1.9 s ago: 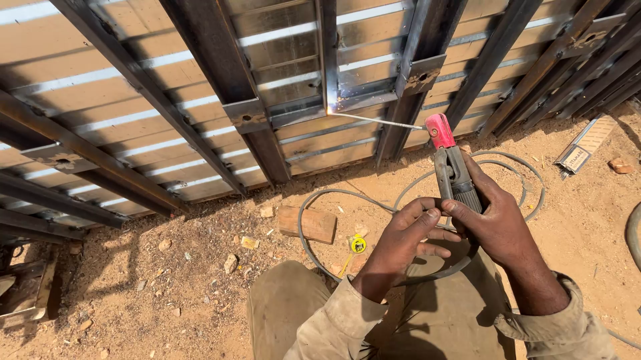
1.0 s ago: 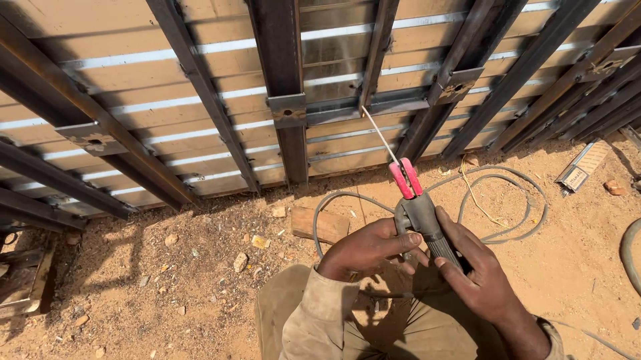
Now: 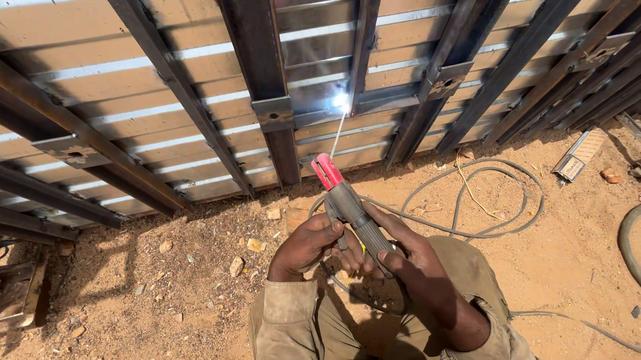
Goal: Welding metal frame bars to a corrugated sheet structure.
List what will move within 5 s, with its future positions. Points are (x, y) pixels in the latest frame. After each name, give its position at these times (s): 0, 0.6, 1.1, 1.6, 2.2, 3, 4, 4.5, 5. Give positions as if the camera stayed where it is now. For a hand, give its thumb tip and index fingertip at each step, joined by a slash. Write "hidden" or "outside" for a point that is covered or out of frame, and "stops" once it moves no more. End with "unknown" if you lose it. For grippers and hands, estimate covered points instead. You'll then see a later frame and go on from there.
left hand: (339, 222)/(360, 235) (338, 223)/(354, 227) (332, 221)/(347, 215) (332, 226)/(343, 232) (332, 226)/(346, 231) (332, 223)/(345, 231) (332, 223)/(344, 234) stops
right hand: (383, 255)/(368, 205) (371, 257)/(363, 209) (372, 256)/(359, 222) (361, 264)/(345, 244) (364, 260)/(346, 245) stops

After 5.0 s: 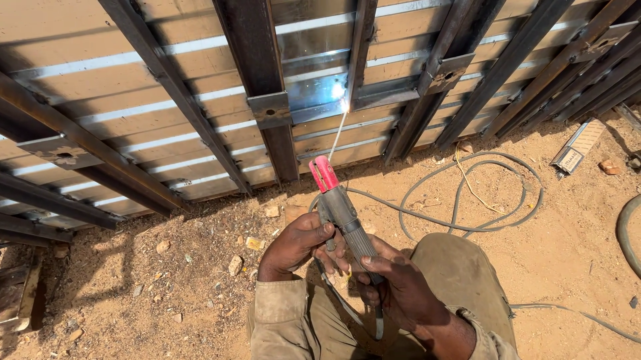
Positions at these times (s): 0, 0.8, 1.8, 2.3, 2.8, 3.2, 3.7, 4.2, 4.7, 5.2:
red and black electrode holder with welding rod: (340, 207) (342, 207) (345, 208) (413, 193) (414, 185) (415, 182) (408, 168) (409, 167) (405, 167) (397, 166)
left hand: (331, 223)/(343, 235) (332, 225)/(345, 235) (340, 228)/(355, 232) (409, 219)/(417, 205) (403, 213)/(411, 205) (402, 211)/(410, 202) (384, 193)/(394, 187) (385, 193)/(394, 187) (382, 192)/(391, 187) (378, 193)/(387, 188)
right hand: (367, 257)/(347, 244) (367, 258)/(347, 247) (373, 259)/(356, 245) (431, 232)/(424, 217) (432, 222)/(422, 209) (437, 219)/(422, 207) (427, 207)/(409, 199) (427, 206)/(406, 197) (428, 218)/(402, 191) (418, 224)/(418, 179)

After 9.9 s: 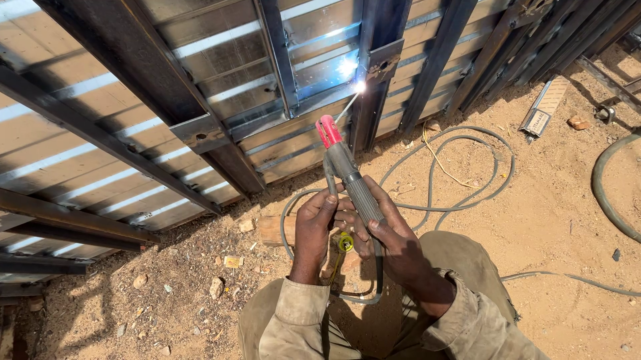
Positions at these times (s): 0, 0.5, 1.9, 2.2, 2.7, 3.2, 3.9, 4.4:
red and black electrode holder with welding rod: (343, 164) (342, 164) (343, 166) (354, 221) (393, 234) (386, 210) (383, 196) (377, 194)
left hand: (332, 194)/(345, 187) (334, 195)/(344, 188) (338, 198)/(348, 191) (370, 254)/(378, 251) (422, 280)/(412, 291) (415, 236)/(427, 242) (406, 223)/(418, 228) (400, 224)/(406, 225)
right hand: (371, 222)/(364, 181) (371, 223)/(365, 182) (372, 226)/(364, 183) (397, 261)/(382, 221) (438, 271)/(406, 230) (413, 251)/(405, 216) (411, 235)/(408, 203) (400, 235)/(398, 205)

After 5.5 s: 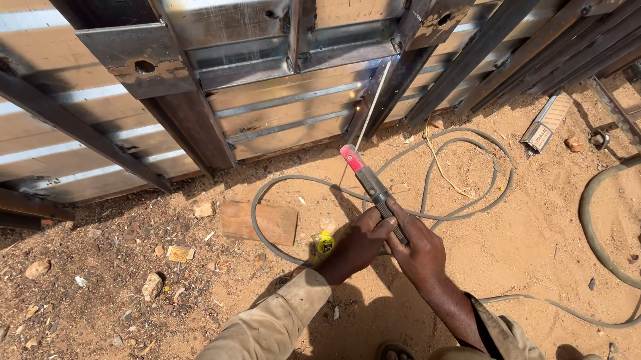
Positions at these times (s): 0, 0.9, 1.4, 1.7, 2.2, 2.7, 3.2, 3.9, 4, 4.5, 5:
red and black electrode holder with welding rod: (373, 186) (371, 185) (372, 185) (372, 184) (373, 183) (374, 183) (377, 189) (382, 171) (383, 170) (383, 168) (382, 165)
left hand: (392, 220)/(392, 226) (396, 220)/(391, 226) (398, 220)/(393, 230) (397, 218)/(397, 226) (397, 218)/(391, 230) (403, 218)/(401, 220) (408, 223)/(409, 227) (415, 208)/(410, 206) (414, 207)/(410, 206) (414, 206)/(408, 208) (414, 204)/(409, 201)
right hand: (385, 232)/(394, 203) (386, 233)/(395, 204) (386, 231)/(395, 200) (386, 231)/(395, 199) (387, 229)/(396, 199) (390, 228)/(400, 197) (397, 232)/(403, 201) (405, 210)/(409, 181) (404, 210)/(409, 180) stops

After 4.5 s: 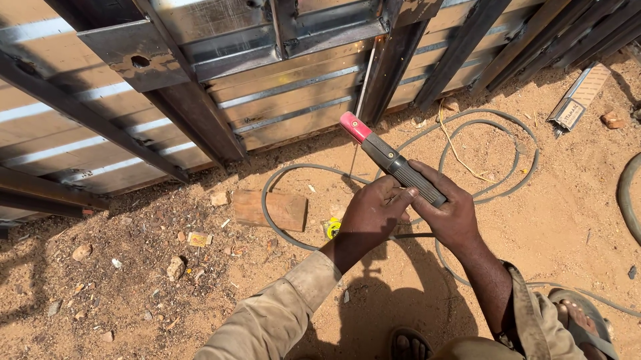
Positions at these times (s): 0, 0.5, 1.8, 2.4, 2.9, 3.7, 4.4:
left hand: (415, 191)/(412, 194) (414, 189)/(412, 187) (414, 187)/(411, 182) (413, 187)/(410, 182) (413, 188)/(411, 178) (410, 192)/(404, 180) (409, 195)/(399, 171)
right hand: (409, 196)/(414, 165) (409, 192)/(416, 162) (407, 189)/(414, 156) (406, 189)/(413, 157) (404, 189)/(411, 156) (401, 195)/(401, 159) (398, 194)/(401, 157)

